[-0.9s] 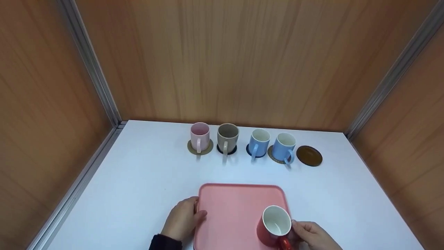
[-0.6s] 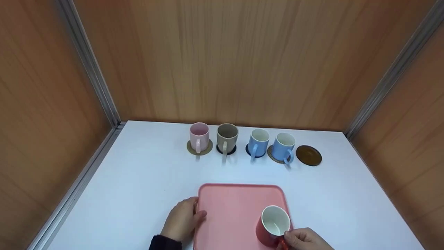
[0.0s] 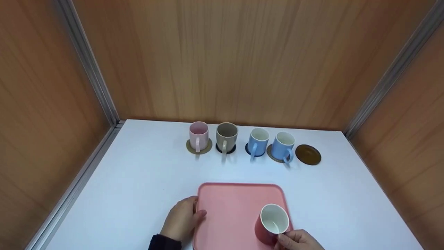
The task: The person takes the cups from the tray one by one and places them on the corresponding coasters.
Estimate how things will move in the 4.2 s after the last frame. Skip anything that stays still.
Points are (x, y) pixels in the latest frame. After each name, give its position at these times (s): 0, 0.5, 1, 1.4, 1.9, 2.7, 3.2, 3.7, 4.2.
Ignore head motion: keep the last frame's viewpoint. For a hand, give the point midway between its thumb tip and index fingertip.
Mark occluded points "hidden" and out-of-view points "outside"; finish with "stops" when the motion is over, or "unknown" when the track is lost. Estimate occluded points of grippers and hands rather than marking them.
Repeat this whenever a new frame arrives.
red mug with white interior: (272, 224) (271, 224) (270, 222) (269, 222) (269, 222) (269, 221) (272, 211) (296, 194) (316, 159)
right hand: (275, 243) (273, 244) (275, 243) (276, 242) (276, 242) (276, 241) (283, 229) (304, 206) (320, 168)

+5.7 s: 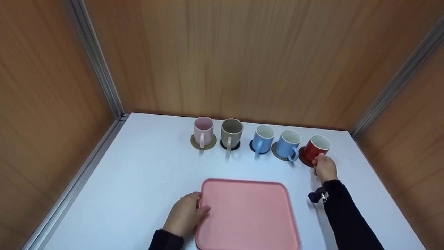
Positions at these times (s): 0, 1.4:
right hand: (315, 157) (324, 187)

